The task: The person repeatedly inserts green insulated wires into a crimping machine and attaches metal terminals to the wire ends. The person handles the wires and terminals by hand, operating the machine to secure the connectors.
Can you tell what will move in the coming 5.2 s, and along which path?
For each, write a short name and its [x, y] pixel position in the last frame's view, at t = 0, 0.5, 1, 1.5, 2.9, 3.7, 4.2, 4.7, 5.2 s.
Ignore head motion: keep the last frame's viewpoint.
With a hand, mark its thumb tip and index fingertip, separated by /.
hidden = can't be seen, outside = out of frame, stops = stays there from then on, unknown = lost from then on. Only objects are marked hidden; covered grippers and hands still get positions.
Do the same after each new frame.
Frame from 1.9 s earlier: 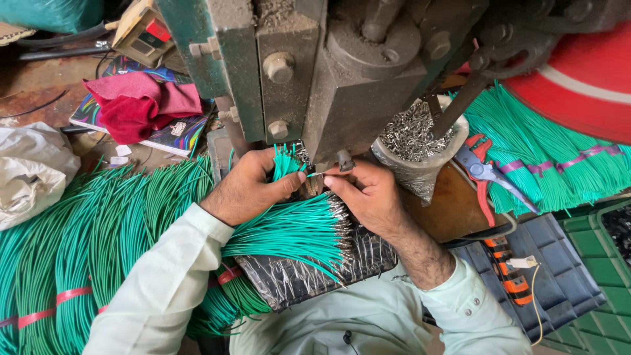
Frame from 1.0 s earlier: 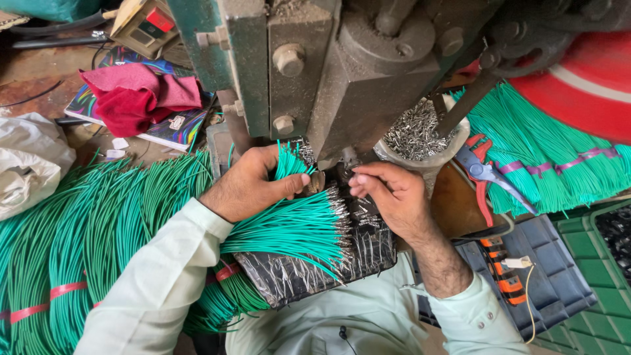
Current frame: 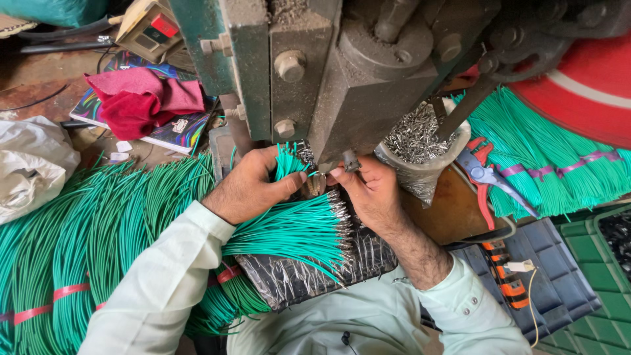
right hand: [335, 172]/[333, 173] [331, 175]/[331, 173] [349, 193]/[343, 188] [365, 210]/[364, 200] [331, 176]/[331, 176] [363, 204]/[369, 201] [337, 173]/[331, 172] [329, 176]/[328, 173] [374, 205]/[371, 194]

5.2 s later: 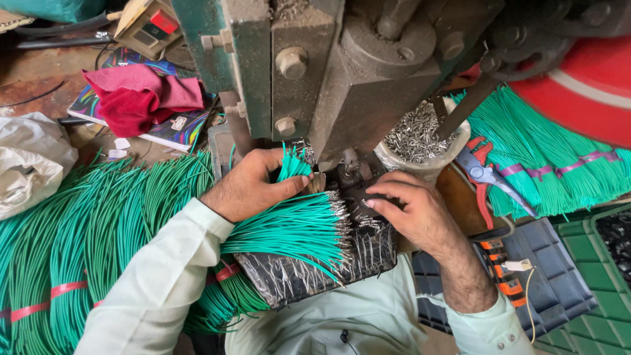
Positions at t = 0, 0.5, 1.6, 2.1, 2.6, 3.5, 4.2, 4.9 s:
right hand: [374, 204]/[370, 193] [352, 178]/[346, 173] [331, 175]/[331, 174] [362, 202]/[353, 193] [370, 196]/[369, 192] [331, 174]/[332, 173] stops

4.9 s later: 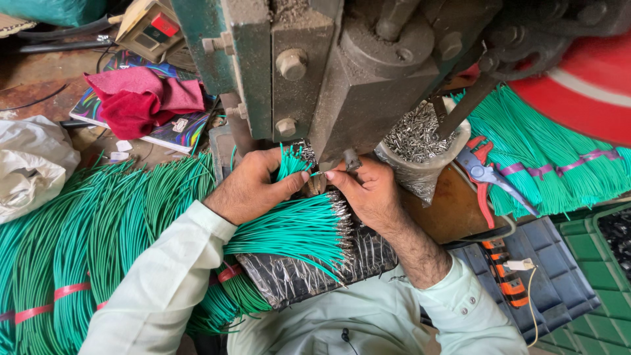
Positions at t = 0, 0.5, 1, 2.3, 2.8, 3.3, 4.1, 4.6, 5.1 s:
right hand: [330, 176]/[330, 174] [366, 196]/[364, 189] [365, 183]/[359, 178] [340, 188]/[334, 180] [372, 204]/[371, 200] [337, 170]/[331, 166] [372, 212]/[366, 203] [363, 177]/[359, 173] [330, 173]/[334, 175]

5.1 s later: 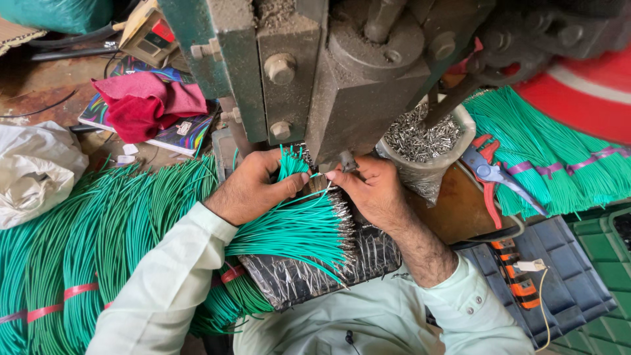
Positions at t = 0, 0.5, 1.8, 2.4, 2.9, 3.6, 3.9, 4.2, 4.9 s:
left hand: [305, 182]/[302, 183] [309, 191]/[307, 183] [311, 199]/[308, 185] [308, 188]/[305, 181] [305, 183]/[303, 178] [304, 182]/[301, 178] [311, 197]/[309, 180] [309, 184]/[311, 179] [304, 189]/[305, 178]
right hand: [331, 174]/[335, 176] [364, 204]/[360, 195] [361, 205]/[353, 200] [385, 192]/[381, 192] [337, 173]/[334, 170] [331, 176]/[337, 181] [355, 196]/[349, 192] [368, 213]/[367, 207] [338, 173]/[337, 169]

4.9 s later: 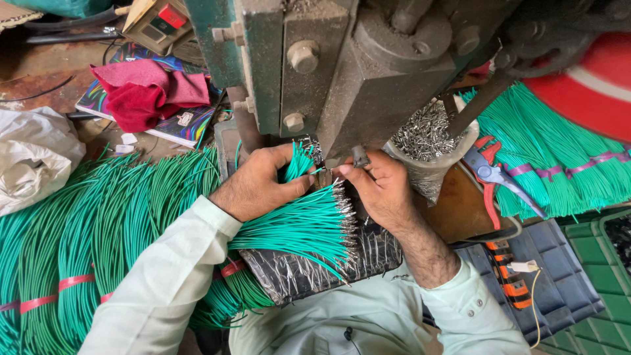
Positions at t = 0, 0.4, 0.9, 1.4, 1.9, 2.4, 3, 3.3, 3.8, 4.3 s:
left hand: [309, 183]/[311, 172] [311, 183]/[312, 174] [317, 194]/[315, 173] [313, 183]/[312, 175] [309, 174]/[306, 174] [310, 175]/[305, 174] [316, 179]/[314, 176] [313, 180]/[311, 175] [311, 174]/[309, 171] [316, 187]/[313, 175]
right hand: [344, 168]/[342, 164] [337, 171]/[341, 171] [368, 195]/[361, 192] [379, 195]/[376, 190] [345, 169]/[342, 169] [339, 169]/[338, 166] [369, 220]/[364, 214] [364, 180]/[358, 178] [336, 170]/[340, 171] [356, 194]/[349, 189]

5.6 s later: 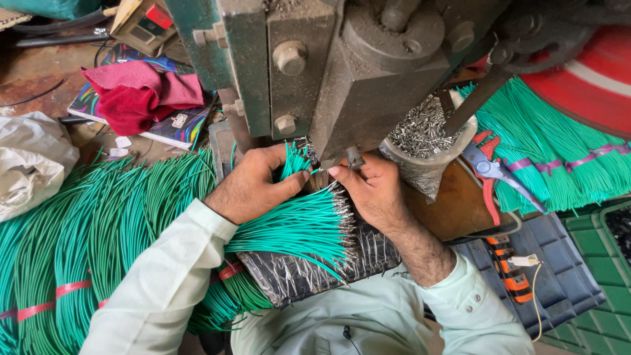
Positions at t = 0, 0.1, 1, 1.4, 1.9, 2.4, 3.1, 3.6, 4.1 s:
left hand: [303, 179]/[306, 169] [305, 177]/[306, 169] [305, 177]/[301, 172] [311, 196]/[311, 183] [309, 199]/[310, 184] [308, 194]/[313, 182] [303, 180]/[308, 168] [304, 178]/[305, 169] [311, 188]/[312, 176]
right hand: [336, 170]/[335, 168] [334, 171]/[334, 169] [335, 174]/[334, 171] [384, 164]/[379, 159] [444, 125]/[441, 118] [382, 200]/[374, 195] [340, 173]/[336, 168] [336, 171]/[335, 169] [368, 196]/[369, 187]

